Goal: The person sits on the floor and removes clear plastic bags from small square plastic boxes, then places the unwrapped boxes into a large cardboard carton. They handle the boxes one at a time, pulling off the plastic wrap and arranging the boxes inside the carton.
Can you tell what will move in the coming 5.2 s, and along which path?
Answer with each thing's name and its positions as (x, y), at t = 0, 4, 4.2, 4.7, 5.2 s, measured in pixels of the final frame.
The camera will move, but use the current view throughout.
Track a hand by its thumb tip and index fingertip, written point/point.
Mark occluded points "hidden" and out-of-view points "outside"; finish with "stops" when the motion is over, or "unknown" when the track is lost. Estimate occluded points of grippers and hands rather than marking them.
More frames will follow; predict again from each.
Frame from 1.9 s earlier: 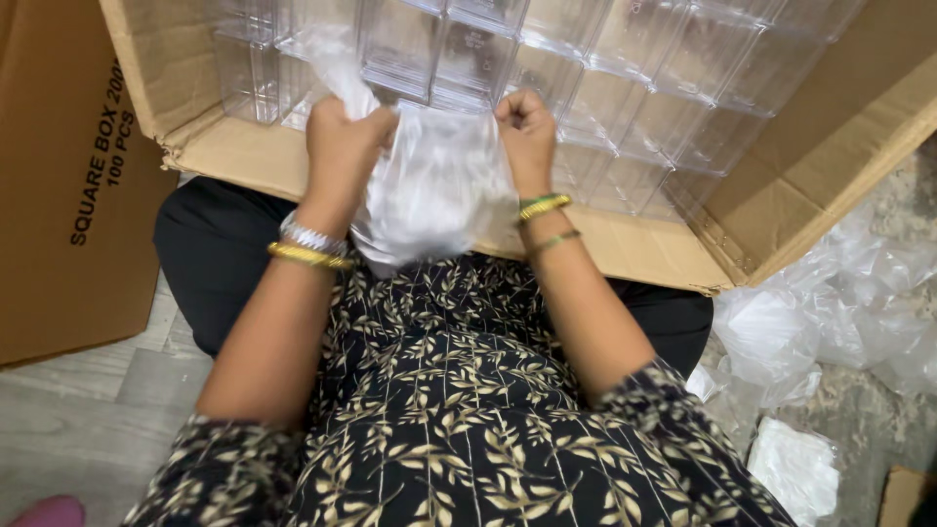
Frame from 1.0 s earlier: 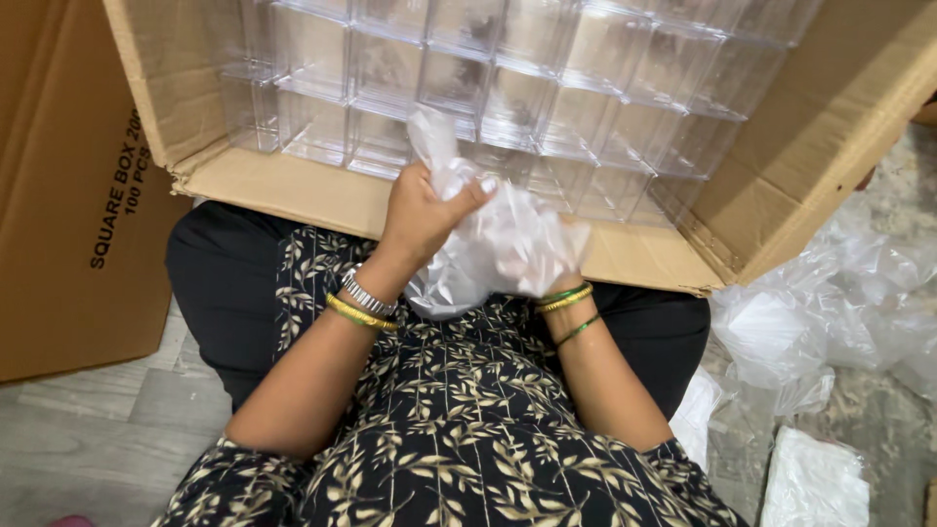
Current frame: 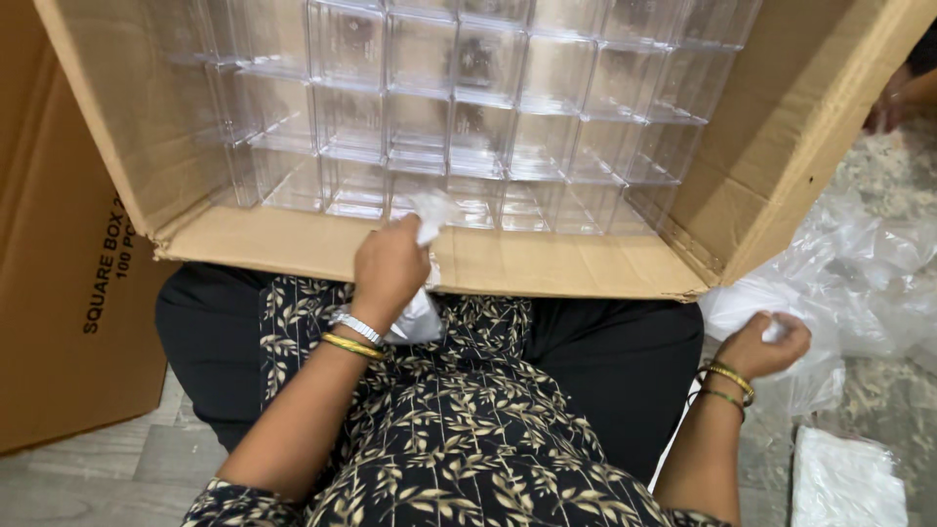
bunch of clear plastic bags: (417, 285) (419, 300) (413, 294) (446, 301) (472, 301)
left hand: (423, 244)/(413, 234) (420, 244)/(421, 229) (391, 224)/(402, 216) (440, 231)/(434, 217) (488, 257)/(485, 246)
right hand: (768, 313)/(786, 316) (503, 140)/(518, 104) (489, 216)/(498, 169) (450, 254)/(460, 243) (515, 241)/(523, 234)

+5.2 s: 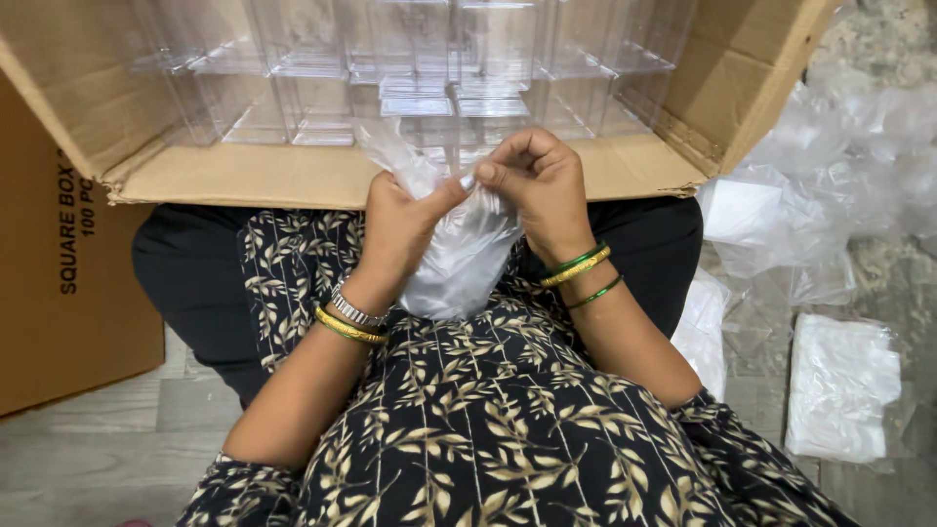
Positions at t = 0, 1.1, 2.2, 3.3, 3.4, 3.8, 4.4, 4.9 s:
bunch of clear plastic bags: (447, 234) (449, 222) (503, 244) (480, 233) (467, 237) (401, 226) (384, 190) (412, 197)
clear plastic bag: hidden (494, 155) (564, 298) (763, 220) (763, 220) (763, 220) hidden hidden
clear plastic bag: hidden hidden hidden hidden hidden (444, 206) (423, 168) (488, 205)
left hand: (458, 186)/(454, 174) (452, 144)/(438, 133) (541, 206)/(511, 216) (510, 200)/(502, 176) (487, 199)/(481, 180) (399, 164)/(405, 168) (377, 106)/(370, 110) (442, 138)/(443, 156)
right hand: (485, 166)/(493, 157) (524, 138)/(509, 108) (606, 240)/(564, 221) (567, 169)/(573, 166) (508, 174)/(524, 174) (489, 171)/(486, 168) (466, 112)/(463, 104) (529, 157)/(491, 148)

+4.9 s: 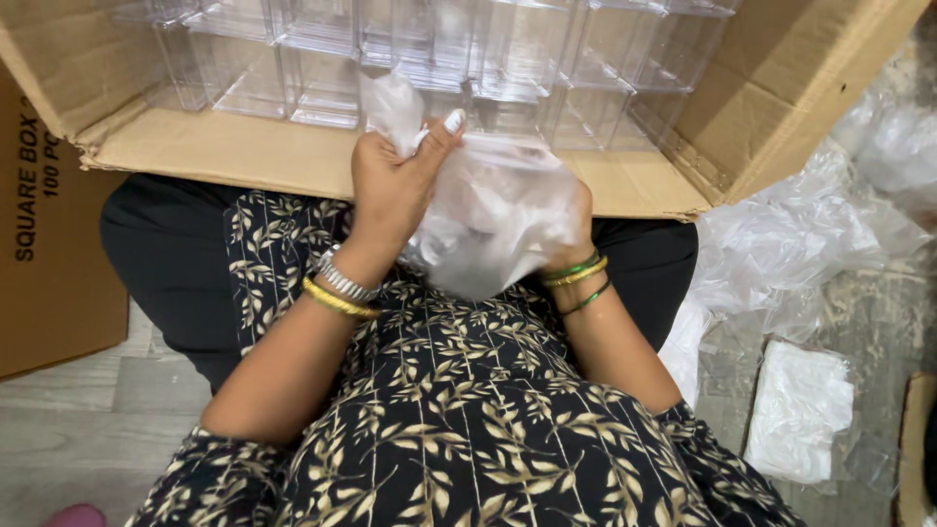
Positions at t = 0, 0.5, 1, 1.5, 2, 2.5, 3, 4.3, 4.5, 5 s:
bunch of clear plastic bags: (417, 190) (458, 223) (445, 218) (443, 215) (427, 216) (443, 226) (431, 220) (476, 241) (488, 263) (480, 219)
clear plastic bag: (501, 212) (739, 240) (760, 245) (760, 245) (760, 245) hidden hidden hidden hidden hidden
clear plastic bag: hidden hidden hidden hidden hidden hidden (478, 205) (565, 270) (582, 294) (737, 240)
clear square plastic box: (520, 47) (520, 47) (520, 47) (520, 47) (520, 47) hidden hidden (568, 254) (588, 287) (737, 243)
left hand: (455, 133)/(453, 152) (481, 178)/(467, 149) (433, 148)/(440, 150) (444, 164)/(435, 149) (424, 179)/(416, 150) (469, 186)/(457, 156) (435, 145)/(440, 155) (515, 182)/(504, 199) (539, 208)/(518, 222) (491, 167)/(503, 161)
right hand: (540, 162)/(502, 148) (779, 252)/(797, 248) (731, 239)/(756, 232) (759, 184)/(781, 164) (545, 31)/outside (472, 163)/(487, 157) (511, 158)/(507, 163) (574, 216)/(544, 202) (612, 256)/(599, 234) (755, 240)/(783, 252)

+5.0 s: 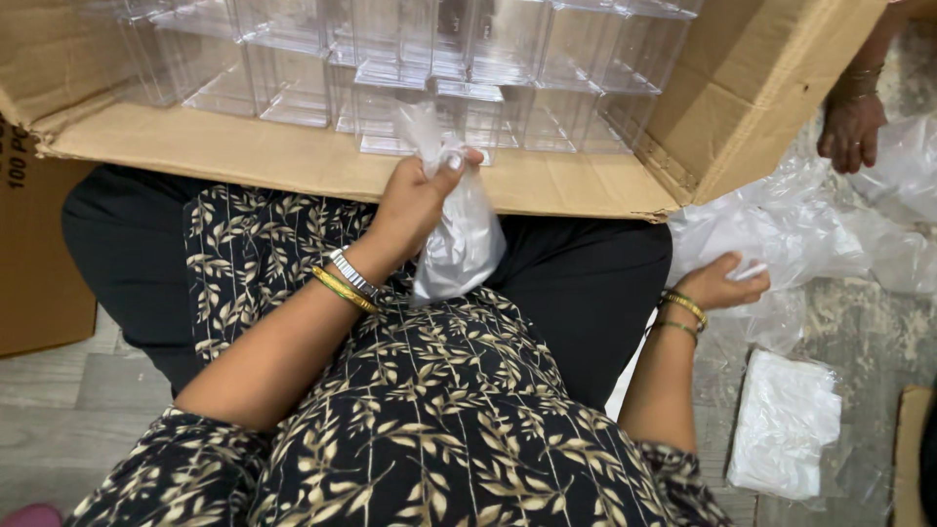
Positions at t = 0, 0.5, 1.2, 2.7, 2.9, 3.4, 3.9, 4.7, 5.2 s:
bunch of clear plastic bags: (454, 220) (400, 208) (397, 209) (400, 207) (407, 224) (451, 218) (451, 218) (437, 230) (439, 220)
clear plastic bag: hidden hidden hidden (460, 180) (489, 216) (724, 235) (732, 241) (732, 241) hidden
clear square plastic box: (395, 37) (395, 37) hidden (463, 166) (501, 213) (725, 234) hidden hidden hidden
left hand: (464, 167)/(478, 162) (402, 143)/(399, 142) (412, 167)/(405, 152) (429, 130)/(439, 144) (450, 154)/(459, 167) (468, 176)/(458, 149) (457, 168)/(458, 145) (449, 182)/(441, 176) (448, 158)/(452, 154)
right hand: (744, 249)/(772, 261) (529, 64)/(540, 42) (465, 144)/(477, 102) (521, 139)/(513, 119) (530, 184)/(500, 156) (755, 249)/(772, 246) (783, 199)/(805, 211) (505, 178)/(510, 166) (530, 156)/(519, 159)

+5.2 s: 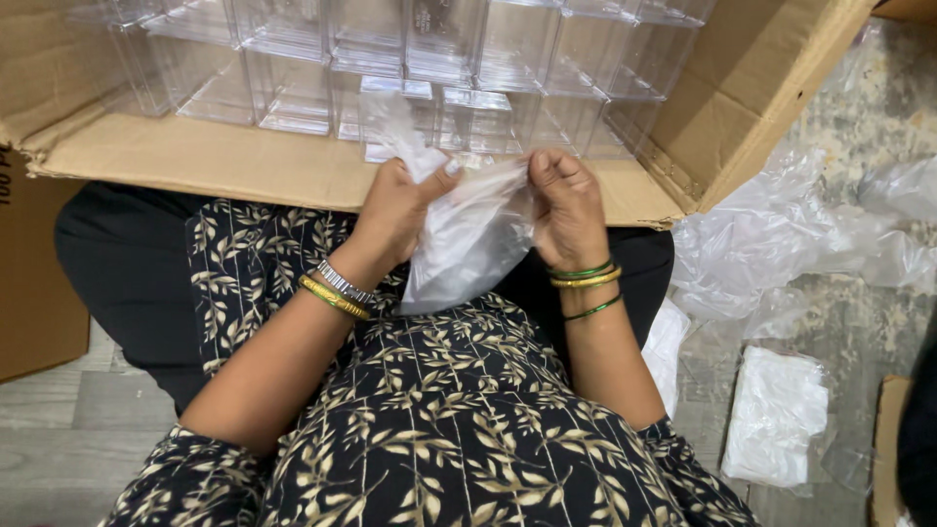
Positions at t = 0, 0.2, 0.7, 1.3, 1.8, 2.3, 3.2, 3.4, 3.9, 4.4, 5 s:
bunch of clear plastic bags: (447, 227) (438, 219) (428, 207) (431, 212) (472, 241) (475, 237) (396, 227) (391, 222) (369, 185) (386, 214) (374, 200)
clear plastic bag: (483, 212) (483, 203) (483, 191) (494, 176) (579, 287) (748, 241) (728, 261) (728, 261) hidden hidden hidden
clear plastic bag: hidden hidden hidden hidden hidden hidden (436, 208) (417, 203) (409, 131) (465, 115) (697, 204)
clear square plastic box: (395, 120) (395, 120) (395, 120) (395, 120) (395, 120) (395, 120) (395, 120) (395, 120) (402, 124) (474, 93) (700, 202)
clear square plastic box: (474, 124) (474, 124) (474, 124) (501, 160) (586, 279) (741, 244) hidden hidden hidden hidden hidden
left hand: (455, 165)/(459, 160) (436, 146)/(445, 149) (435, 126)/(439, 139) (462, 134)/(459, 148) (520, 189)/(515, 203) (500, 195)/(493, 153) (397, 164)/(395, 158) (372, 145)/(386, 166) (365, 99)/(356, 109) (387, 112)/(396, 120) (399, 133)/(384, 125)
right hand: (538, 162)/(527, 165) (529, 157)/(512, 171) (534, 133)/(547, 119) (542, 153)/(548, 112) (596, 235)/(563, 216) (783, 250)/(774, 249) (468, 166)/(468, 162) (452, 141)/(446, 154) (444, 104)/(442, 92) (487, 116)/(459, 107) (749, 205)/(738, 200)

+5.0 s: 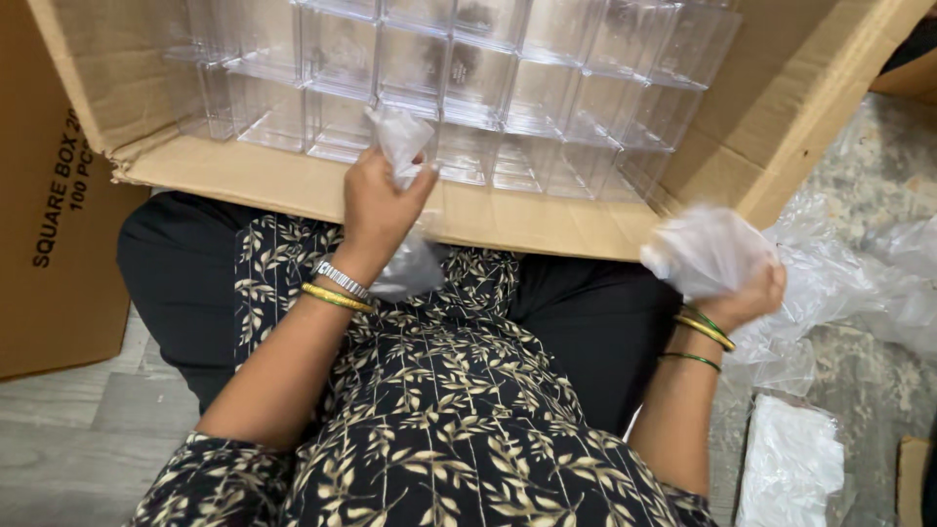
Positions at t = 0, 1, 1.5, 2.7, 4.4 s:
bunch of clear plastic bags: (406, 227) (399, 262) (402, 266) (386, 281) (347, 244)
left hand: (433, 168)/(420, 161) (416, 215)/(410, 202) (433, 224)/(419, 214) (435, 244)/(427, 236) (351, 194)/(339, 181)
right hand: (757, 255)/(746, 249) (924, 176)/outside (516, 15)/outside (450, 284)/(450, 265) (438, 116)/(457, 59)

